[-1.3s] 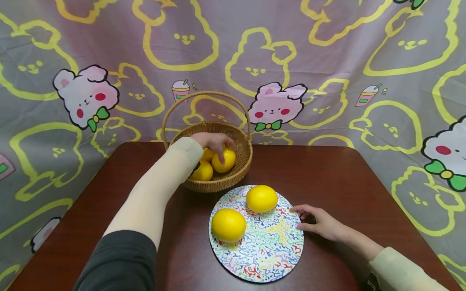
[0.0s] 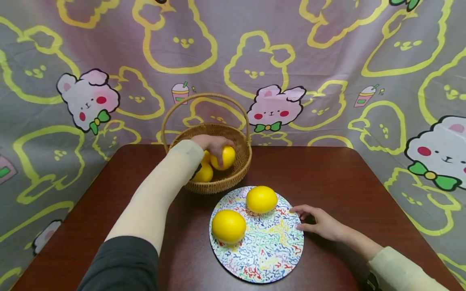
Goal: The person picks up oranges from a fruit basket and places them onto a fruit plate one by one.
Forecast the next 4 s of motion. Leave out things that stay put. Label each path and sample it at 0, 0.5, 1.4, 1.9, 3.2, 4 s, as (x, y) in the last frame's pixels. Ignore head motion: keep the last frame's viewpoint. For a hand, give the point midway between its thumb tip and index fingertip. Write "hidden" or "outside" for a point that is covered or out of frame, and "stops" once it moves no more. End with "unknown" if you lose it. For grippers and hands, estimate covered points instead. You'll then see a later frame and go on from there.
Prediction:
yellow citrus fruit: (223, 158) (222, 152) (225, 149) (226, 152) (235, 172) (249, 186)
left hand: (228, 158) (228, 151) (230, 149) (232, 153) (238, 173) (254, 189)

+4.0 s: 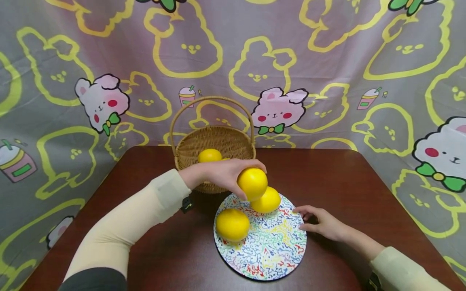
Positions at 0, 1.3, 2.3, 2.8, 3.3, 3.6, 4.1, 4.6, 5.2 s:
yellow citrus fruit: (252, 184) (270, 224) stops
left hand: (257, 187) (274, 228) (276, 225) (277, 222) (276, 221) (275, 221) (274, 218) (261, 199) (242, 170)

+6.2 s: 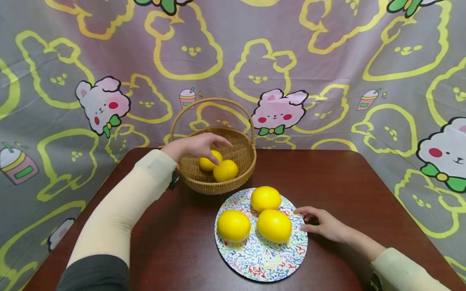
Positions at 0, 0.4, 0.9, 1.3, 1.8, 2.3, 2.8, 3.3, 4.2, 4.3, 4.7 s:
yellow citrus fruit: (226, 171) (226, 171) (226, 171) (226, 171) (225, 171) (225, 171) (226, 167) (225, 160) (224, 158) (224, 160) (229, 176)
left hand: (225, 156) (229, 160) (229, 164) (229, 169) (231, 173) (230, 174) (231, 168) (230, 160) (228, 159) (229, 162) (234, 178)

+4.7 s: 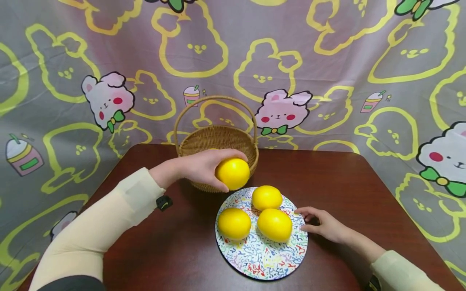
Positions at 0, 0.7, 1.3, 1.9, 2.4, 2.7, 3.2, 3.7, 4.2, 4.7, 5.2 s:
yellow citrus fruit: (232, 174) (241, 207) (244, 246) (243, 249) (242, 245) (242, 243) (241, 237) stops
yellow citrus fruit: (234, 223) (234, 223) (234, 223) (236, 218) (237, 212) (237, 210) (236, 204) stops
left hand: (237, 177) (246, 211) (248, 251) (246, 253) (245, 249) (245, 247) (242, 242) (242, 238) (242, 237) stops

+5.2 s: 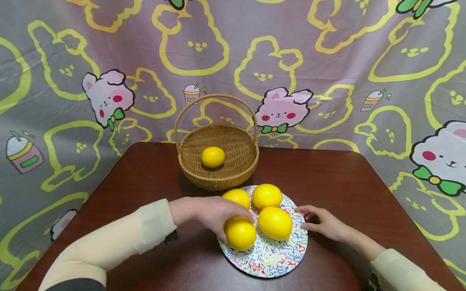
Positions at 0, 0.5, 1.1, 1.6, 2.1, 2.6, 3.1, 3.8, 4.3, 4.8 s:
left hand: (240, 234) (240, 229) (240, 222) (237, 208) (232, 185) (226, 167) (223, 156) (221, 148) stops

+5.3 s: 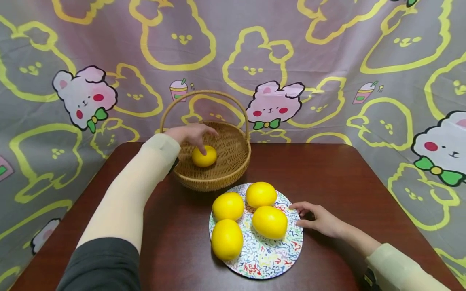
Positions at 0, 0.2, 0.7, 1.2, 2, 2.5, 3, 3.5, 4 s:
yellow citrus fruit: (204, 156) (204, 156) (205, 156) (205, 158) (206, 165) (206, 164) (209, 158) (211, 151) (213, 149)
left hand: (212, 144) (210, 146) (209, 154) (208, 156) (211, 164) (210, 166) (212, 159) (213, 153) (216, 150)

